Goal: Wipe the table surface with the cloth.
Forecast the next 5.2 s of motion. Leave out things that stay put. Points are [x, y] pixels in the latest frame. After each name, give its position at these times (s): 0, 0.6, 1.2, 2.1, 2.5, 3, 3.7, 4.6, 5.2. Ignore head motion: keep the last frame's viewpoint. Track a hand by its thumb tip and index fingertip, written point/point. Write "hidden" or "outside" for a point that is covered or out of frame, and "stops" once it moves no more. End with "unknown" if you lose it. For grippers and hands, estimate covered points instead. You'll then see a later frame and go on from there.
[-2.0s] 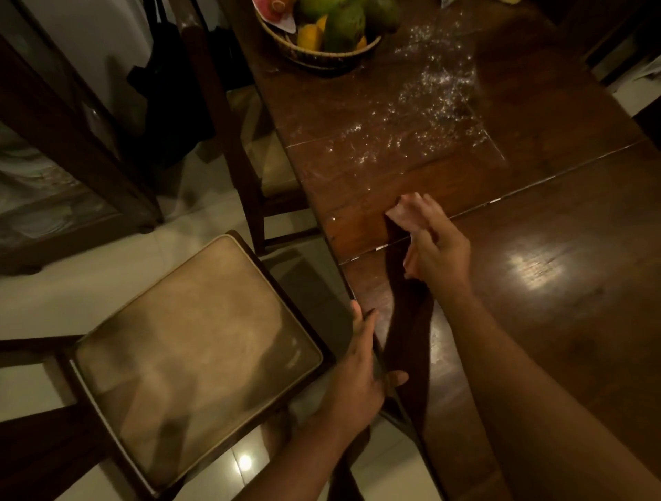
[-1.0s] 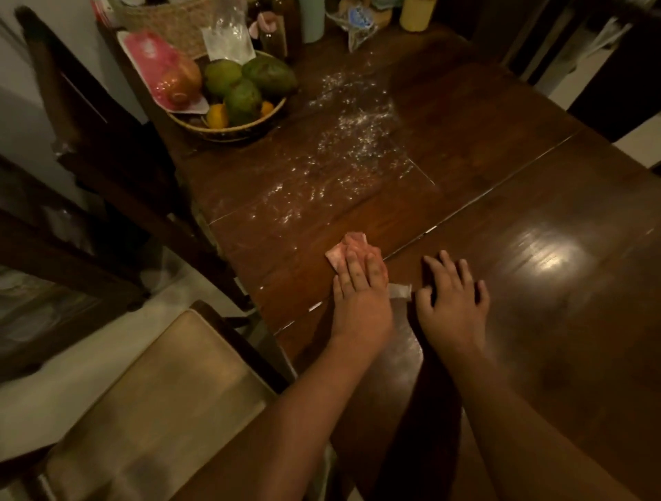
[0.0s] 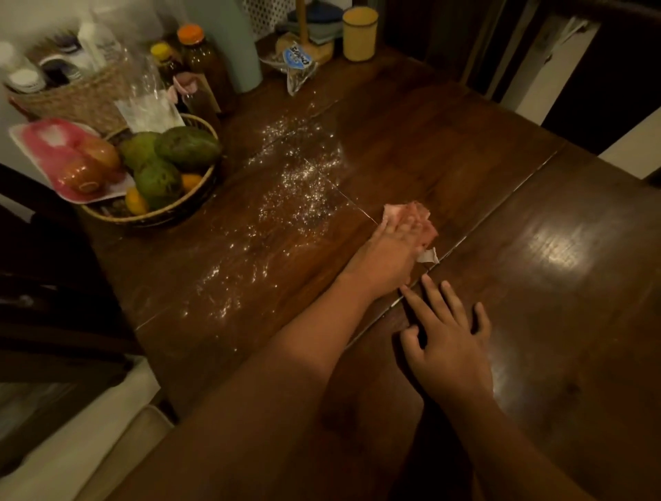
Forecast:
pink cloth: [409, 226] [354, 206] [317, 195] [306, 104] [317, 115] [315, 113] [315, 114] [332, 120] [262, 123]
clear snack packet with blue label: [294, 65] [294, 65] [294, 65] [292, 50] [291, 62] [291, 62] [290, 59] [290, 69] [290, 69]
left hand: [413, 254]/[421, 216] [352, 235]/[358, 201] [303, 186]/[324, 171] [304, 104]/[302, 98] [312, 115]/[330, 106] [330, 122]/[343, 115] [318, 106]/[316, 93] [350, 125]/[357, 106] [277, 118]/[268, 110]
right hand: [411, 325]/[405, 284] [412, 322]/[406, 283] [367, 252]/[363, 232] [356, 242]/[352, 211] stops

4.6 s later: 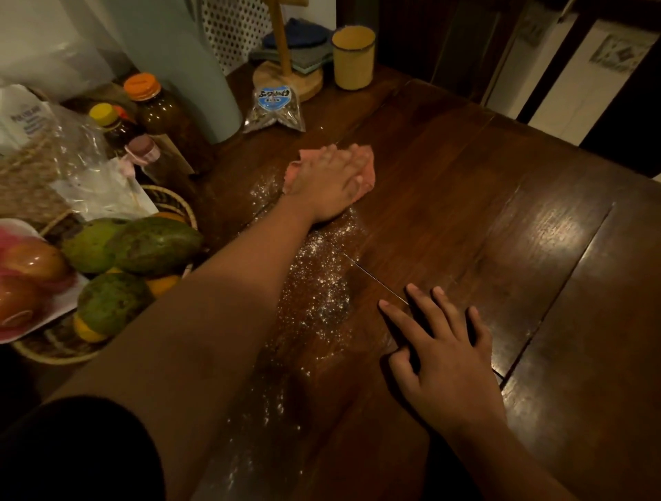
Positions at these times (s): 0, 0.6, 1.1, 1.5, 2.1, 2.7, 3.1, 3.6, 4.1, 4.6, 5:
pink cloth: [335, 170] [246, 180] [266, 205] [241, 180] [318, 137] [359, 192] [356, 212] [392, 210] [348, 259] [379, 266] [367, 239]
clear snack packet with blue label: [274, 108] [274, 108] [274, 108] [274, 108] [310, 93] [316, 95] stops
left hand: [360, 176]/[364, 149] [265, 173]/[252, 161] [288, 200]/[277, 178] [262, 169]/[246, 159] [343, 138]/[346, 129] [370, 202]/[391, 183] [364, 223]/[390, 206] [407, 222]/[427, 202] [340, 273]/[365, 273] [388, 298]/[410, 285] [394, 249]/[410, 224]
right hand: [400, 346]/[386, 300] [400, 344]/[387, 299] [400, 344]/[387, 299] [400, 345]/[385, 300] [398, 346]/[384, 300] [400, 344]/[387, 299] [401, 346]/[386, 300] [398, 341]/[385, 297] [405, 344]/[397, 302] [405, 348]/[409, 311] [407, 346]/[418, 309]

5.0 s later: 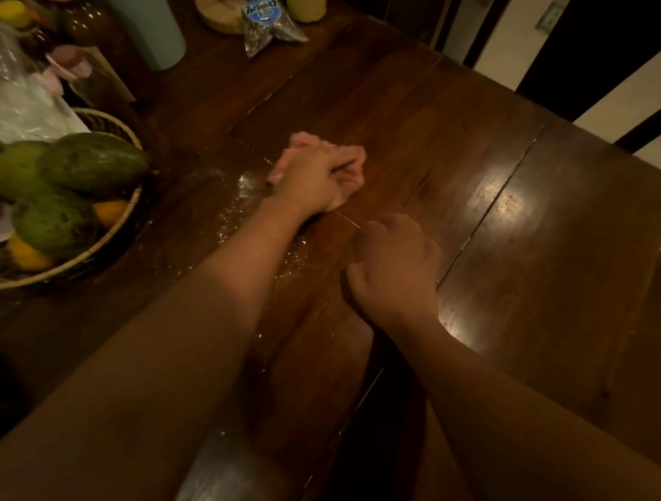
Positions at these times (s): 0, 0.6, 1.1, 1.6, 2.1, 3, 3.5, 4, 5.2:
pink cloth: [322, 168] [252, 165] [204, 166] [203, 162] [225, 176] [236, 240] [147, 268] [189, 220] [181, 229]
left hand: [347, 178]/[362, 154] [270, 173]/[285, 151] [207, 167]/[209, 145] [220, 156]/[199, 141] [254, 173]/[253, 156] [243, 254]/[264, 228] [165, 265]/[142, 234] [197, 220]/[206, 190] [204, 229]/[173, 205]
right hand: [359, 262]/[369, 231] [354, 262]/[357, 226] stops

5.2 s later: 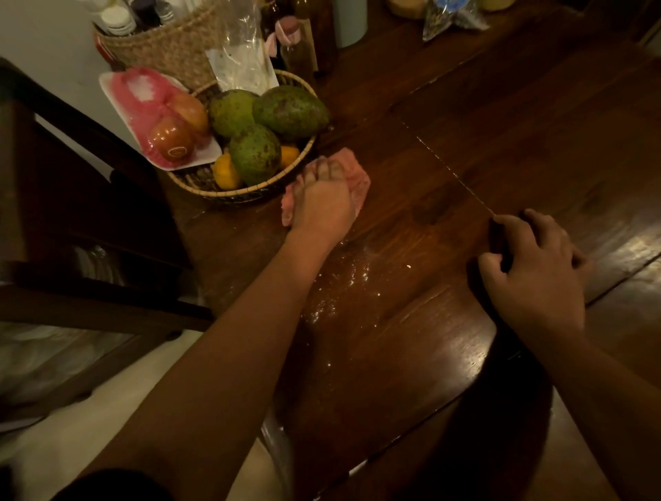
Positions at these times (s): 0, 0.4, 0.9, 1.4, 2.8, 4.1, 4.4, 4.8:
pink cloth: [330, 184] [333, 177] [286, 219] [288, 214] [299, 233] [367, 282] [372, 230] [282, 272]
left hand: [351, 188]/[329, 162] [343, 190]/[321, 169] [301, 232]/[276, 221] [298, 218]/[279, 210] [319, 240]/[309, 209] [360, 291]/[388, 273] [401, 252]/[398, 218] [278, 296]/[294, 275]
right hand: [491, 251]/[500, 219] [492, 251]/[500, 217] [492, 253]/[501, 219] [492, 253]/[500, 219] [449, 343]/[469, 284] [449, 350]/[443, 301] [453, 348]/[444, 301] [455, 349]/[447, 301]

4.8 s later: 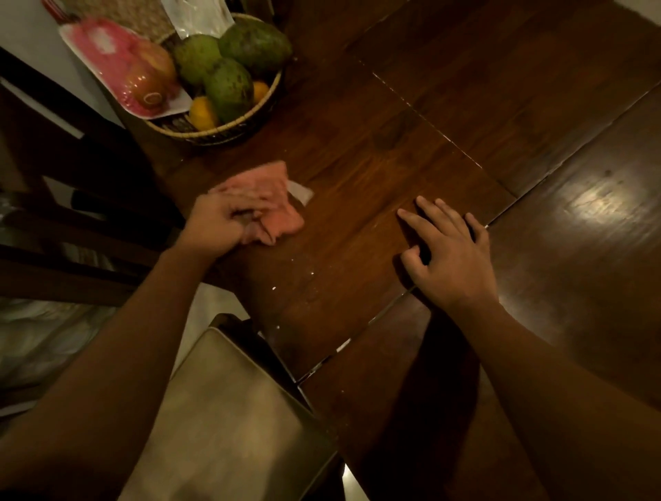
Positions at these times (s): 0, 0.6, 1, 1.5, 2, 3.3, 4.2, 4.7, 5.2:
pink cloth: [262, 202] [283, 235] [321, 315] [275, 249] [200, 200] [306, 162] [306, 331] outside outside
left hand: [261, 225]/[273, 204] [294, 257]/[292, 229] [312, 336]/[333, 325] [297, 276]/[299, 246] [217, 207]/[213, 191] [331, 184]/[329, 155] [312, 352]/[321, 317] outside outside
right hand: [414, 245]/[406, 209] [412, 247]/[404, 209] [412, 247]/[404, 209] [410, 250]/[405, 210] [326, 266]/[338, 219] [339, 271]/[341, 229] [435, 384]/[432, 344] outside outside

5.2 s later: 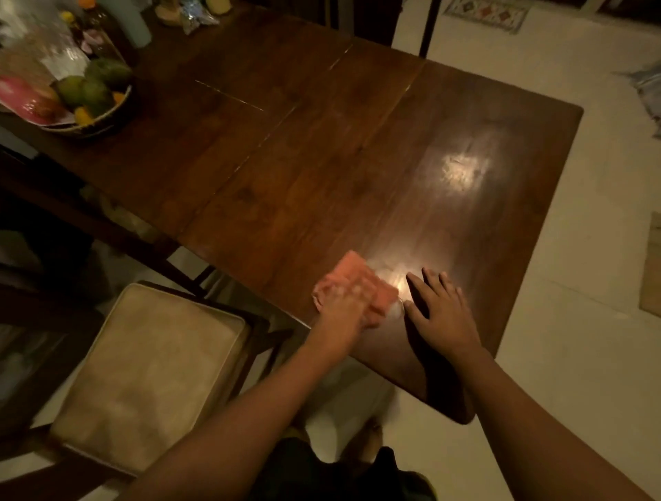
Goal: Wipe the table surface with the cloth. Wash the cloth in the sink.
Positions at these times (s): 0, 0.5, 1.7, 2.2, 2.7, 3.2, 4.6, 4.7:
pink cloth: [355, 289] [388, 291] [510, 244] [632, 101] outside outside outside outside
left hand: [373, 311]/[371, 281] [402, 320]/[405, 290] [492, 241]/[512, 223] [606, 72]/[621, 66] outside outside outside outside
right hand: [407, 301]/[410, 273] [438, 298]/[435, 278] [530, 227]/[512, 221] outside outside outside outside outside

